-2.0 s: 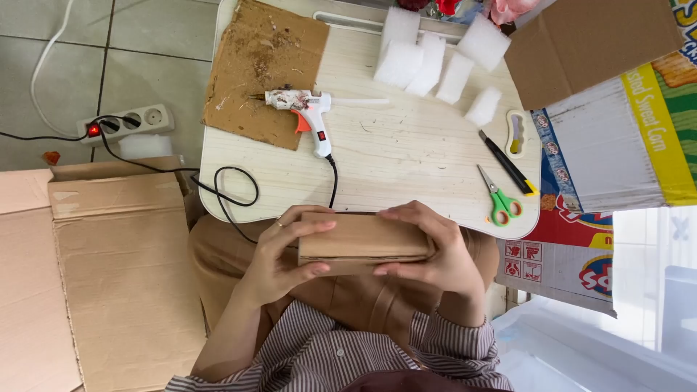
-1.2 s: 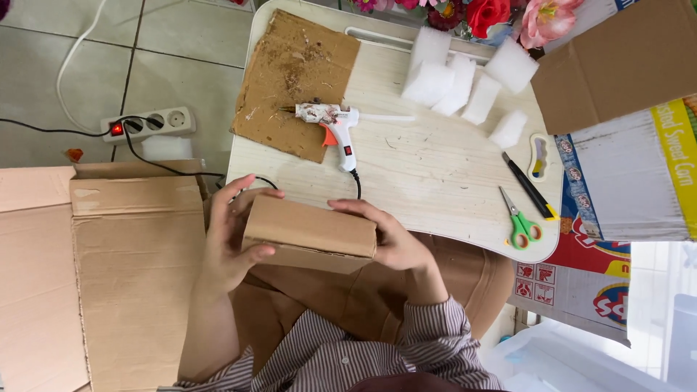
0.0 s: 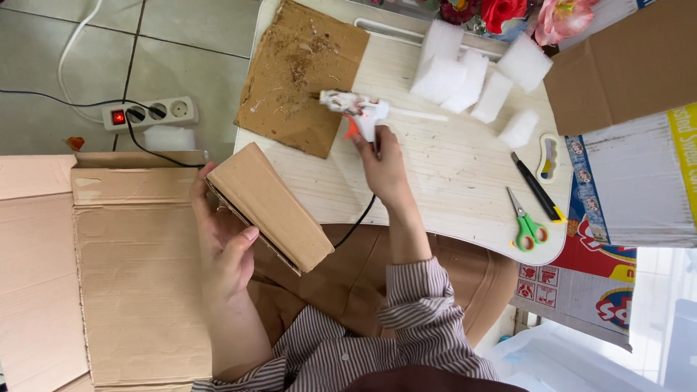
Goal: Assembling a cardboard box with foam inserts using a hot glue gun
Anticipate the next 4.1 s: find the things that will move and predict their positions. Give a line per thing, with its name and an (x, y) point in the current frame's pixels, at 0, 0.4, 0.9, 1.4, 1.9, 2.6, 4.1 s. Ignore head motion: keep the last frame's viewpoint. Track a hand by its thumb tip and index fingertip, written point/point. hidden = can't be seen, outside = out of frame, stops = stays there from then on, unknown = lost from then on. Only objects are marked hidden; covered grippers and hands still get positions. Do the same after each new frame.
cardboard box with foam insert: (269, 207) (271, 187) (288, 187) (296, 186) (300, 187) (307, 191) (296, 194)
white hot glue gun: (360, 110) (408, 189) (375, 257) (363, 259) (359, 258) (358, 265) (378, 277)
left hand: (255, 229)/(208, 168) (264, 214)/(194, 166) (275, 210)/(219, 181) (286, 217)/(232, 191) (291, 217)/(237, 195) (286, 215)/(244, 193) (272, 230)/(222, 212)
right hand: (356, 137)/(365, 136) (414, 214)/(396, 203) (376, 279)/(378, 265) (367, 280)/(373, 253) (363, 280)/(370, 253) (361, 287)/(363, 269) (379, 295)/(387, 282)

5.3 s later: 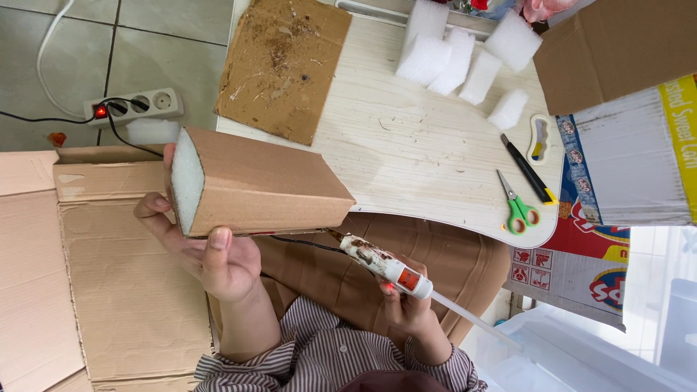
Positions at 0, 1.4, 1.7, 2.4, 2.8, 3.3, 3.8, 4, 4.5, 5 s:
cardboard box with foam insert: (258, 184) (208, 177) (276, 178) (311, 188) (318, 192) (319, 216) (316, 219) (318, 215) (361, 233) (368, 229)
white hot glue gun: (389, 268) (327, 100) stops
left hand: (219, 231)/(173, 212) (143, 208)/(119, 195) (226, 201)/(176, 191) (261, 206)/(218, 178) (303, 256)/(207, 168) (309, 260)/(261, 139) (290, 257)/(266, 144) (295, 239)/(267, 151) (335, 249)/(334, 195) (331, 224)/(331, 208)
right hand: (391, 288)/(400, 271) (333, 113)/(354, 108) (339, 228)/(353, 151) (341, 227)/(369, 194) (349, 238)/(382, 201) (351, 263)/(386, 225) (348, 269)/(384, 227) (356, 265)/(390, 222) (398, 261)/(402, 211) (398, 237)/(400, 198)

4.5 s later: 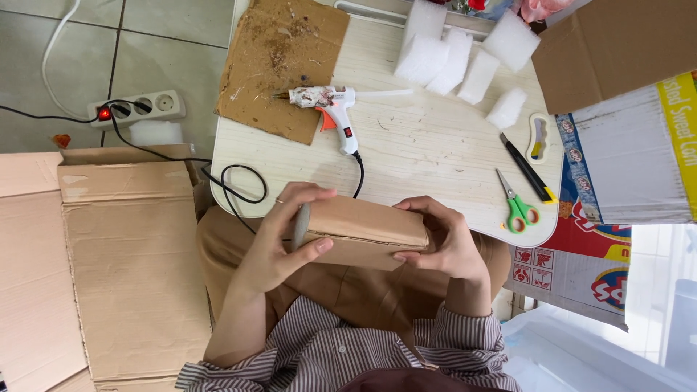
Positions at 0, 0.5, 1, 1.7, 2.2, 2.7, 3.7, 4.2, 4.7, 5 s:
cardboard box with foam insert: (359, 231) (367, 228) (383, 253) (394, 270) (394, 270) (393, 272) (384, 254) (386, 265) stops
left hand: (333, 246)/(332, 193) (329, 222)/(330, 206) (354, 289)/(354, 241) (378, 309)/(376, 245) (376, 307)/(374, 251) (376, 307)/(372, 248) (365, 289)/(354, 232) (362, 298)/(365, 246) stops
right hand: (397, 260)/(400, 210) (397, 235)/(399, 197) (399, 289)/(420, 235) (417, 310)/(439, 258) (417, 312)/(439, 258) (414, 312)/(436, 254) (413, 285)/(469, 252) (402, 296)/(415, 290) (400, 299)/(410, 295) (395, 298)/(408, 297)

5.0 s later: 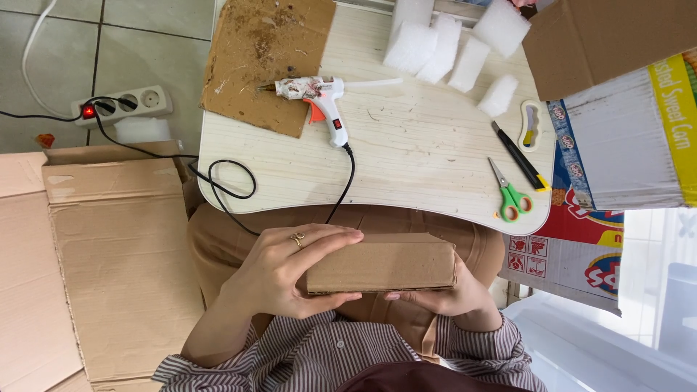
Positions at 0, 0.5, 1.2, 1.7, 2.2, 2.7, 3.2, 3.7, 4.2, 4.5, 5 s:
cardboard box with foam insert: (378, 264) (375, 263) (369, 250) (366, 246) (358, 243) (366, 239) (379, 241) (382, 240) (398, 224) (397, 220) (390, 232)
left hand: (354, 297)/(357, 243) (349, 296)/(354, 242) (363, 276)/(368, 231) (359, 269)/(363, 223) (358, 269)/(367, 223) (371, 246)/(359, 203) (373, 227)/(373, 183) (363, 232)/(357, 223) (368, 261)/(371, 260) (372, 260)/(372, 260) (383, 268)/(387, 267)
right hand: (386, 292)/(399, 290) (380, 293)/(395, 292) (376, 283)/(388, 263) (366, 275)/(380, 266) (369, 269)/(379, 273) (370, 218)/(378, 229) (370, 203)/(369, 204) (381, 236)/(374, 220) (421, 266)/(416, 262) (409, 269)/(406, 267) (409, 281)/(440, 259)

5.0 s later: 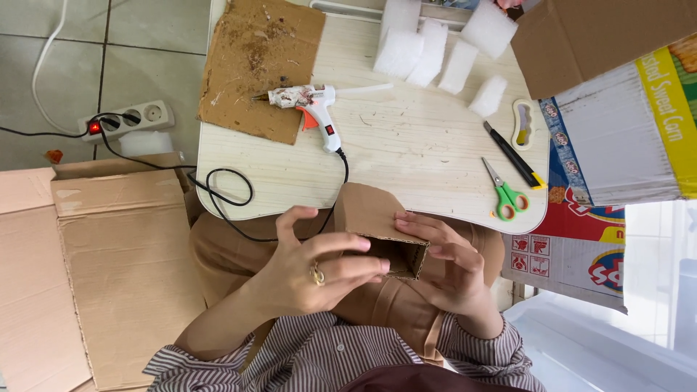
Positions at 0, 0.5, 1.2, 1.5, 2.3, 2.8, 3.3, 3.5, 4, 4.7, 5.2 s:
cardboard box with foam insert: (379, 231) (371, 242) (367, 235) (375, 228) (365, 225) (343, 190) (363, 189) (364, 188) (367, 181) (393, 186) (384, 193)
left hand: (373, 267)/(377, 265) (385, 276)/(385, 267) (378, 268)/(381, 266) (348, 279)/(336, 205) (352, 260)/(336, 212) (294, 196)/(298, 196) (327, 218)/(341, 207) (346, 232)/(358, 224) (344, 229)/(354, 233) (341, 236)/(347, 245) (348, 248)/(352, 259)
right hand: (400, 279)/(429, 256) (390, 280)/(426, 238) (383, 274)/(421, 222) (395, 266)/(423, 217) (552, 343)/(581, 339) (428, 242)/(456, 206) (379, 225)/(429, 157) (388, 209)/(430, 165) (391, 201)/(430, 175) (379, 225)/(411, 182) (364, 247)/(416, 175)

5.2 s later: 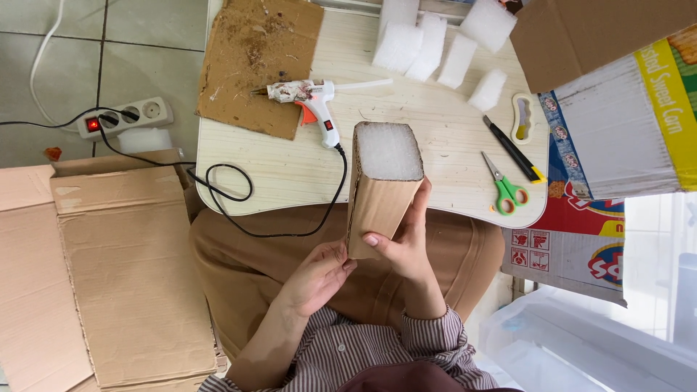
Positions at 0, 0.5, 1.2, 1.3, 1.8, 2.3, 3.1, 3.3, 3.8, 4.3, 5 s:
cardboard box with foam insert: (384, 187) (392, 194) (376, 211) (375, 212) (375, 212) (377, 213) (387, 214) (386, 215) (386, 213) (334, 219) (367, 216)
left hand: (349, 242)/(353, 253) (351, 249)/(338, 258) (347, 261)/(337, 261) (348, 261)/(334, 262) (346, 265)/(327, 270) (348, 266)/(330, 268) (352, 258)/(356, 265) (349, 259)/(355, 264) (344, 266)/(358, 264) (323, 263)/(314, 226) (351, 270)/(350, 253)
right hand: (365, 242)/(416, 170) (374, 242)/(399, 187) (359, 269)/(369, 213) (358, 271)/(367, 213) (358, 271)/(368, 211) (359, 275)/(373, 213) (359, 277)/(383, 218) (362, 274)/(387, 217) (376, 266)/(386, 213) (345, 269)/(362, 197) (419, 230)/(423, 167)

